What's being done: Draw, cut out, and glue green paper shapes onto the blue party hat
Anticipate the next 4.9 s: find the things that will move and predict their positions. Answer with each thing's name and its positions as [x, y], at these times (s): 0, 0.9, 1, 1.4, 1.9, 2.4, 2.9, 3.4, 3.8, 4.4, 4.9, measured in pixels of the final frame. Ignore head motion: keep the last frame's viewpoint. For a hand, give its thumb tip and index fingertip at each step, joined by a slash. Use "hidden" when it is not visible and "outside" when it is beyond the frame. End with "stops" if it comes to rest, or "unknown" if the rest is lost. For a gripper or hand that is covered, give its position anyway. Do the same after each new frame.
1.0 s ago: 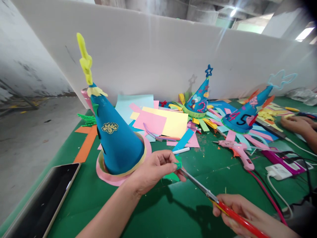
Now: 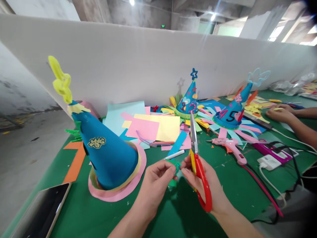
scissors with red and yellow handles: [195, 149] [189, 151] [189, 151] [183, 172] [184, 173] [185, 172] [187, 172] [187, 172] [187, 172] [188, 173] [194, 175]
small green paper cutout: [177, 167] [174, 164] [176, 170] [164, 160] [166, 161] [167, 161] [168, 160] [169, 160] [169, 160] [169, 159] [171, 162]
left hand: [177, 167]/[177, 177] [182, 173]/[181, 180] [179, 167]/[177, 176] [164, 157]/[164, 162] [165, 158]/[165, 162] [167, 158]/[169, 166] [166, 159]/[168, 166] [167, 158]/[168, 166] [168, 159]/[169, 165] [168, 159]/[170, 164] [171, 163]/[173, 174]
right hand: [183, 168]/[186, 163] [178, 168]/[183, 161] [179, 170]/[184, 164] [181, 190]/[184, 176] [184, 190]/[186, 173] [185, 189]/[187, 171] [188, 188]/[190, 172] [187, 189]/[190, 174] [188, 189]/[190, 175] [188, 188]/[189, 178] [196, 192]/[196, 180]

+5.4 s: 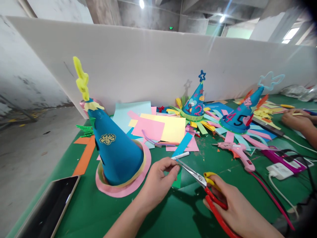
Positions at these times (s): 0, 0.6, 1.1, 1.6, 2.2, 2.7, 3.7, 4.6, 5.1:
scissors with red and yellow handles: [203, 182] [196, 189] [195, 190] [193, 190] [193, 190] [193, 190] [200, 154] [181, 170] [180, 187]
small green paper cutout: [179, 166] [176, 163] [176, 164] [176, 164] [176, 164] [176, 164] [180, 169] [170, 208] [155, 187]
left hand: [179, 166]/[182, 175] [178, 163]/[175, 171] [178, 164]/[175, 172] [177, 165]/[175, 172] [176, 164]/[174, 171] [177, 164]/[175, 172] [181, 167]/[180, 175] [169, 209]/[166, 211] [157, 187]/[154, 190]
right hand: [204, 200]/[203, 186] [202, 209]/[196, 211] [197, 196]/[190, 211] [193, 203]/[186, 211] [197, 206]/[189, 209] [200, 211]/[194, 214] [188, 170]/[193, 170] [167, 199]/[173, 184] [183, 206]/[182, 192]

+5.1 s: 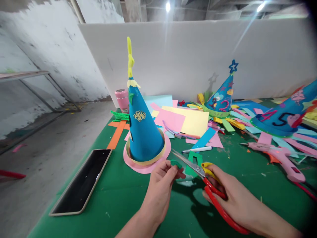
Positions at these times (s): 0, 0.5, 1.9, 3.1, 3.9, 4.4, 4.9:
scissors with red and yellow handles: [201, 173] [203, 181] [202, 180] [203, 181] [205, 182] stops
left hand: [179, 165]/[176, 168] [175, 166]/[173, 169] [174, 168]/[174, 169] [175, 167]/[175, 170] [177, 170]/[174, 175] [174, 169]/[172, 174] [177, 169]/[177, 172]
right hand: [204, 191]/[203, 178] [207, 196]/[209, 188] [206, 197]/[212, 191] [208, 196]/[208, 189] [207, 197]/[206, 192] [209, 197]/[207, 187] [210, 198]/[210, 190]

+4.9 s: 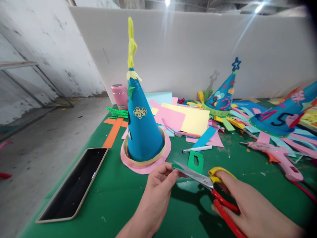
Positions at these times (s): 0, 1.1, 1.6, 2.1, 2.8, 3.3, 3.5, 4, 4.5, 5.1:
scissors with red and yellow handles: [209, 183] hidden hidden [232, 200] [231, 200] [227, 194] [226, 192] [222, 187] [204, 160] [201, 156]
small green paper cutout: [177, 167] [182, 176] [183, 178] [183, 177] [183, 176] [181, 171] [181, 172] [184, 175] [196, 193] [194, 187]
left hand: [181, 170]/[182, 173] [184, 178]/[180, 180] [188, 179]/[181, 181] [187, 179]/[180, 181] [186, 177]/[180, 180] [181, 170]/[181, 178] [182, 170]/[181, 178] [186, 175]/[183, 182] [200, 193]/[195, 199] [195, 185]/[192, 192]

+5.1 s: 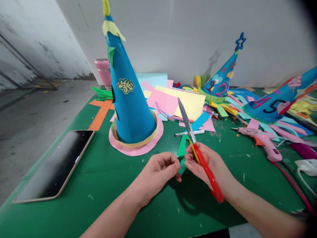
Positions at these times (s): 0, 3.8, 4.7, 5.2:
scissors with red and yellow handles: [192, 137] hidden [185, 134] [189, 131]
small green paper cutout: [182, 167] [169, 152] stops
left hand: [183, 165]/[180, 172] [168, 150]/[165, 158] [173, 156]/[170, 161] [171, 154]/[169, 161]

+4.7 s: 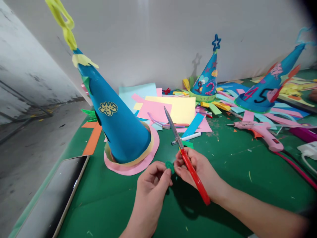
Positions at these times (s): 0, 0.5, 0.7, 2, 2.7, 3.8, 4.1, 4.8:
scissors with red and yellow handles: [180, 143] [183, 139] [184, 139] [179, 164] [179, 165] [180, 166] [180, 166] [186, 168]
small green paper cutout: [170, 167] [168, 167] [167, 165] [146, 158] [148, 159] [148, 159] [148, 158] [151, 161]
left hand: [171, 170]/[169, 176] [169, 169]/[167, 176] [168, 165]/[166, 175] [147, 160]/[148, 162] [148, 159]/[150, 160] [151, 159]/[153, 159] [151, 160]/[154, 159] [153, 161]/[156, 159]
right hand: [176, 164]/[179, 161] [176, 164]/[181, 157] [178, 164]/[181, 157] [182, 180]/[184, 166] [183, 181]/[185, 166] [183, 181]/[185, 168] [183, 181]/[185, 170] [190, 181]/[192, 173]

